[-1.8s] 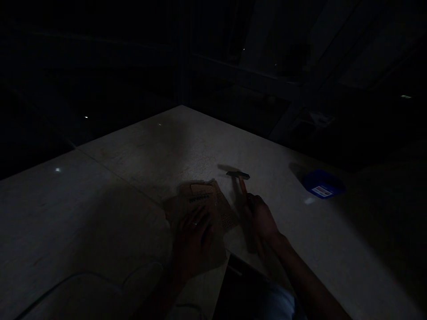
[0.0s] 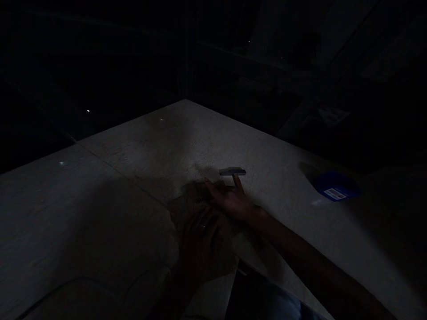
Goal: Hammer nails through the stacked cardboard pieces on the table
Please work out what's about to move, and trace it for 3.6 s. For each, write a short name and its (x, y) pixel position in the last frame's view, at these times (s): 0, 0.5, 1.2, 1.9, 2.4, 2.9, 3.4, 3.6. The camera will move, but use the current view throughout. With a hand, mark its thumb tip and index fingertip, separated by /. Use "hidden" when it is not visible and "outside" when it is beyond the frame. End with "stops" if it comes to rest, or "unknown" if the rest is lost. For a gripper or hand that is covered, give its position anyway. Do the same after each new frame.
right hand: (217, 200)/(202, 184) (217, 198)/(201, 188) (215, 173)/(208, 173) (217, 198)/(208, 198) (218, 176)/(211, 176) (200, 202)/(195, 199) (208, 204)/(198, 207) (208, 205)/(198, 207)

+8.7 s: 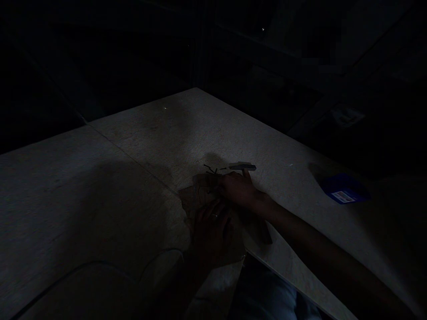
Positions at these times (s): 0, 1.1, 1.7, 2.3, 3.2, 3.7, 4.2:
left hand: (229, 221)/(232, 208) (229, 221)/(233, 208) (225, 219)/(231, 209) (214, 221)/(218, 199) (211, 218)/(215, 200) (206, 204)/(204, 199) (205, 206)/(203, 199)

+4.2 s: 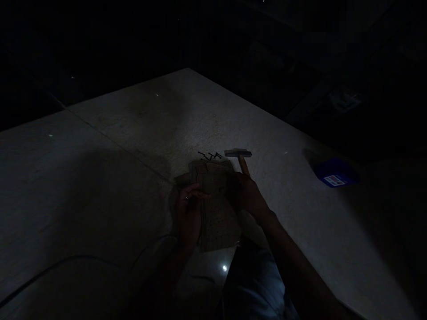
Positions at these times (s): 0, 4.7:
large taped cardboard piece: (218, 211) (269, 184)
right hand: (224, 189)/(225, 175) (269, 178)/(264, 179)

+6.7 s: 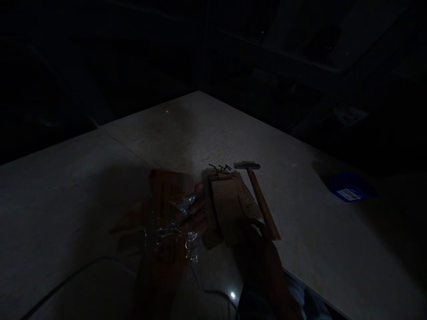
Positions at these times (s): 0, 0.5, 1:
small labelled cardboard piece: (229, 209) (230, 210) (266, 200)
right hand: (243, 240)/(240, 218) (245, 242)/(240, 218) (277, 224)/(271, 233)

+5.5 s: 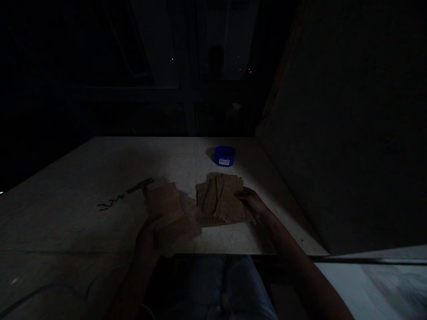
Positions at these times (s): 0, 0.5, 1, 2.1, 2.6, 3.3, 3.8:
large taped cardboard piece: (171, 219) (196, 222) (192, 222) (190, 225) (190, 226) (188, 214) (219, 195)
small labelled cardboard piece: (232, 197) (230, 198) (253, 188) hidden hidden hidden hidden
small rectangular cardboard piece: hidden hidden (230, 191) (231, 194) (240, 189) (255, 188) (261, 193)
left hand: (162, 216)/(161, 217) (188, 216)/(183, 213) (183, 218)/(180, 214) (186, 216)/(179, 215) (186, 216)/(180, 216) (180, 210)/(177, 209) (217, 182)/(213, 180)
right hand: (235, 195)/(234, 190) (236, 198)/(239, 194) (261, 185)/(260, 190) (233, 193)/(239, 192) (245, 184)/(245, 186) (262, 194)/(267, 192) (267, 199)/(269, 195)

